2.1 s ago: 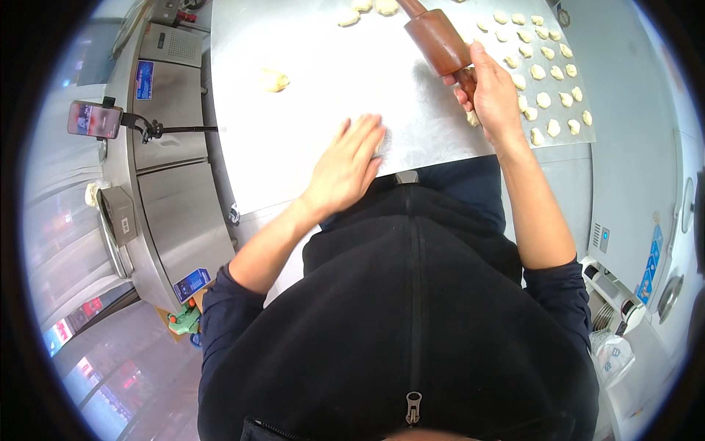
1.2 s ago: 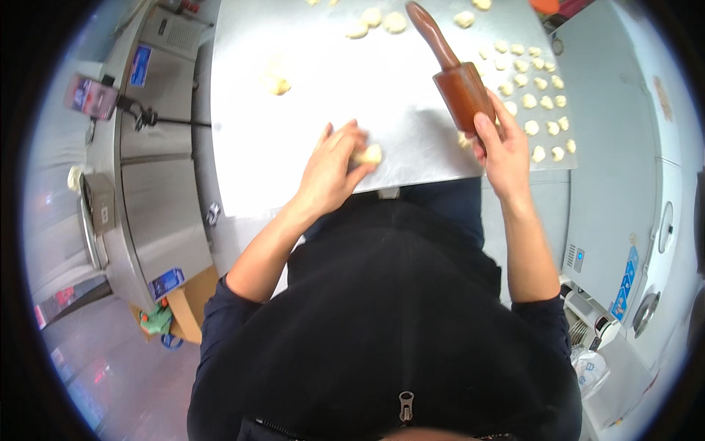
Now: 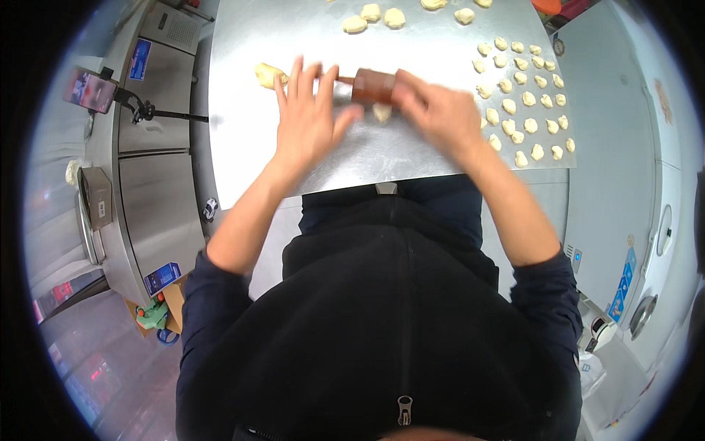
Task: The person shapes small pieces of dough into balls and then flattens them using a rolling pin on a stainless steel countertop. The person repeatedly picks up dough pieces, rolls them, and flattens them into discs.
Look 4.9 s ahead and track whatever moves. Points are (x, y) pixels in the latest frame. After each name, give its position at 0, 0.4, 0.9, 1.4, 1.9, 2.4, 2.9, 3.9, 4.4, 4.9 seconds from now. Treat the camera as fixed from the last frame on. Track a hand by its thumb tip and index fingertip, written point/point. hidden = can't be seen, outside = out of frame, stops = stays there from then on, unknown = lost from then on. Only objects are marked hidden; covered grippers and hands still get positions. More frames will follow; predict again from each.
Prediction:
wooden rolling pin: (377, 87) (409, 47) (435, 75) (357, 161) (414, 48) (391, 101) (465, 110) (487, 101) (360, 153) (421, 43)
pale folded dough piece: (381, 111) (382, 127) (375, 128) (366, 129) (365, 138) (376, 158) (375, 164) (427, 20) stops
pale folded dough piece: (464, 15) (464, 15) (464, 15) (464, 15) (464, 15) (464, 15) (464, 15) (464, 15) (464, 15) (371, 133)
left hand: (368, 109)/(343, 64) (381, 90)/(366, 64) (376, 177)/(384, 155) (355, 174)/(327, 110) (396, 99)/(373, 79) (362, 187)/(362, 151) (372, 169)/(372, 147) (392, 87)/(382, 62) (354, 154)/(333, 104) (399, 99)/(374, 68)
right hand: (392, 110)/(395, 76) (444, 48)/(422, 68) (464, 77)/(438, 97) (360, 156)/(349, 115) (450, 51)/(425, 63) (409, 112)/(411, 93) (472, 132)/(474, 108) (491, 121)/(493, 104) (370, 146)/(369, 119) (464, 47)/(431, 62)

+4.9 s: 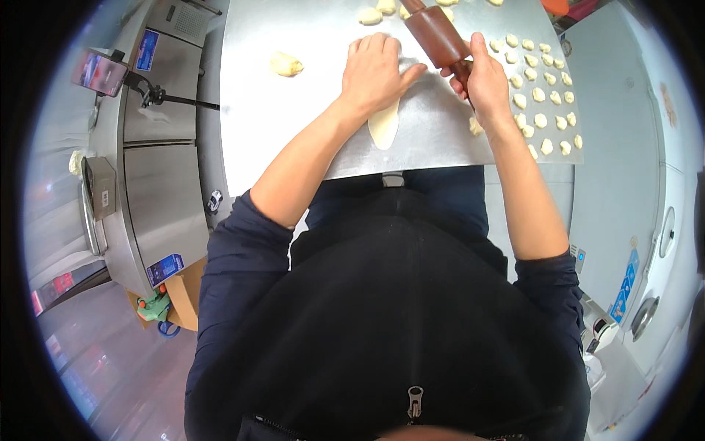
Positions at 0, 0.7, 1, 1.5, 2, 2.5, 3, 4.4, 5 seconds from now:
wooden rolling pin: (437, 36) (365, 137) (379, 56) (431, 65) (372, 135) (380, 62) (308, 5) stops
pale folded dough piece: (383, 123) (376, 120) (376, 120) (380, 155) (379, 153) (377, 152) (356, 133) (489, 26) (489, 26)
small pale dough ball: hidden hidden hidden hidden hidden (493, 59) (493, 59) (376, 124) (273, 147)
left hand: (413, 91)/(387, 60) (363, 164)/(332, 104) (358, 86)/(339, 49) (394, 160)/(389, 117) (360, 163)/(334, 109) (374, 157)/(378, 138) (356, 134)/(361, 124) (375, 119)/(382, 113) (288, 145)/(281, 134)
right hand: (478, 42)/(445, 56) (373, 147)/(362, 111) (412, 51)/(399, 63) (466, 63)/(439, 77) (386, 163)/(383, 119) (390, 87)/(407, 57) (392, 107)/(398, 82) (386, 94)/(385, 92) (323, 29)/(333, 6)

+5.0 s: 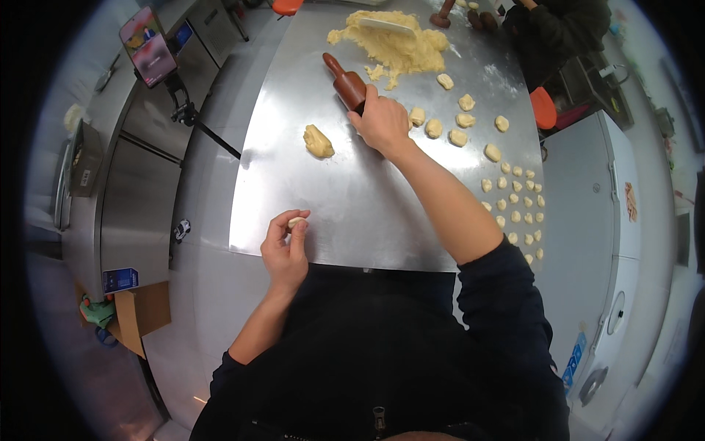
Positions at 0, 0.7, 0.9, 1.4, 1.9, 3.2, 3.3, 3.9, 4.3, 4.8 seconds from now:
wooden rolling pin: (352, 92) (483, 78) (476, 69) (477, 61) stops
yellow dough lump: (317, 142) (317, 142) (317, 142) (317, 142) (317, 142) (291, 187) (298, 185) (344, 152) (305, 179) (259, 214)
small pale dough ball: (295, 223) (287, 217) (286, 218) (288, 219) (286, 220) (255, 214) (254, 216) (288, 233) (291, 237) (277, 246)
left hand: (302, 222)/(297, 208) (292, 218)/(291, 213) (291, 220)/(290, 215) (293, 222)/(290, 217) (293, 224)/(290, 220) (265, 210)/(264, 206) (263, 211)/(261, 206) (289, 235)/(285, 214) (292, 236)/(293, 216) (277, 245)/(284, 225)
right hand: (357, 117)/(372, 97) (484, 93)/(498, 90) (474, 82)/(490, 82) (416, 61)/(413, 50) (398, 41)/(388, 35) (296, 192)/(294, 179) (301, 192)/(299, 181) (325, 136)/(327, 106) (311, 199)/(298, 181) (254, 235)/(241, 223)

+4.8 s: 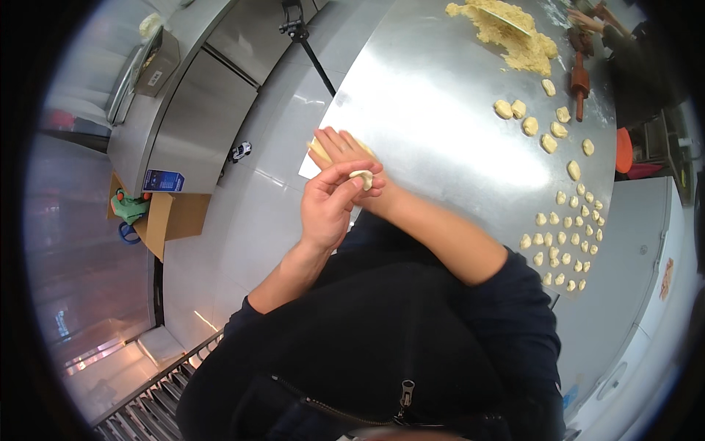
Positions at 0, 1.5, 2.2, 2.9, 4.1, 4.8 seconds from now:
yellow dough lump: (339, 149) (422, 89) (445, 107) (456, 129) stops
small pale dough ball: (361, 179) (358, 175) (366, 183) (420, 196) (459, 184) (471, 196)
left hand: (356, 180)/(370, 163) (356, 173)/(363, 163) (360, 178)/(370, 165) (424, 192)/(423, 178) (465, 182)/(463, 176) (473, 193)/(476, 183)
right hand: (328, 167)/(319, 151) (413, 90)/(420, 65) (434, 117)/(454, 88) (471, 182)/(493, 170) (493, 187)/(497, 183) (483, 192)/(479, 187)

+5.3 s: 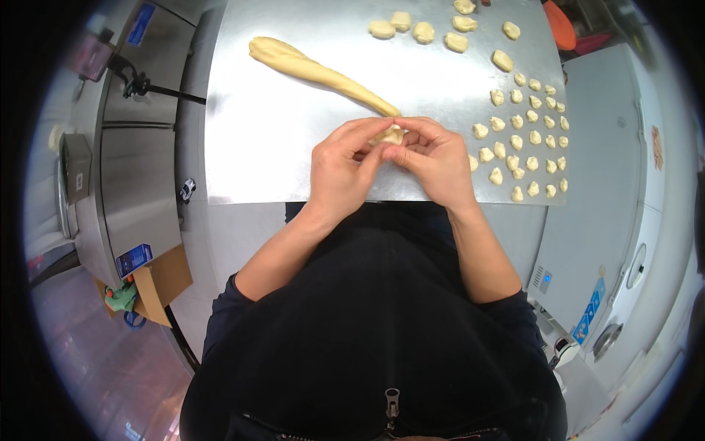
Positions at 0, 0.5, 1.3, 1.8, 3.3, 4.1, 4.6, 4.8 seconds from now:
small pale dough ball: (390, 137) (393, 137) (434, 85) stops
small pale dough ball: (480, 130) (480, 130) (477, 135) (359, 131) (369, 134) (374, 139) (385, 139) (375, 155)
left hand: (387, 141)/(388, 123) (381, 148)/(385, 133) (395, 153)/(401, 143) (360, 134)/(361, 119) (358, 136)/(362, 120) (372, 144)/(376, 125) (371, 154)/(374, 139) (370, 155)/(364, 114)
right hand: (388, 139)/(387, 120) (406, 138)/(399, 115) (459, 135)/(457, 127) (386, 117)/(388, 97) (375, 128)/(372, 123) (375, 134)/(378, 120) (392, 146)/(390, 121) (389, 174)/(383, 153)

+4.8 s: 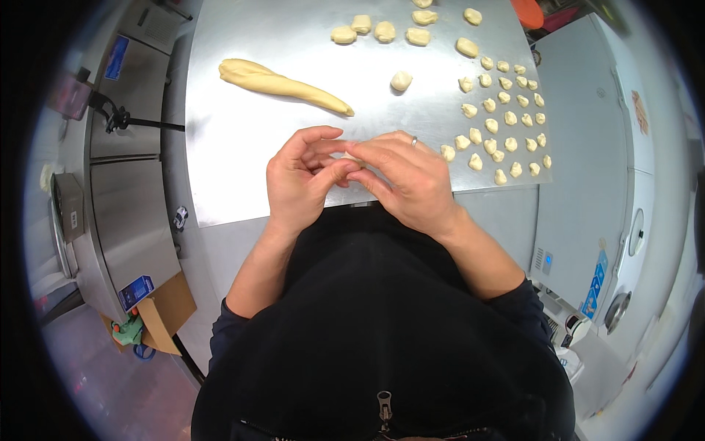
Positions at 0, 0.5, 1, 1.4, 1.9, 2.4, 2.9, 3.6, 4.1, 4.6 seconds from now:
small pale dough ball: (350, 158) (425, 69) stops
small pale dough ball: (447, 152) (448, 157) (319, 146) (328, 151) (348, 134) (347, 141) (353, 141) (350, 144) (436, 92) (436, 92)
small pale dough ball: (466, 84) (466, 84) (466, 84) (466, 84) (466, 84) (466, 84) (466, 84) (466, 84) (465, 83) (333, 130)
left hand: (344, 158)/(333, 120) (346, 168)/(359, 160) (320, 150)/(315, 134) (331, 146)/(334, 137) (339, 133)/(351, 126) (340, 141)/(341, 127) (349, 146)/(351, 127) (348, 152)/(340, 122) (355, 162)/(369, 145) (311, 136)/(313, 133)
right hand: (364, 174)/(354, 155) (437, 158)/(440, 144) (331, 109)/(336, 93) (376, 142)/(372, 123) (347, 141)/(350, 123) (352, 132)/(343, 125) (357, 135)/(353, 122) (367, 170)/(358, 149) (461, 80)/(466, 71) (322, 101)/(339, 83)

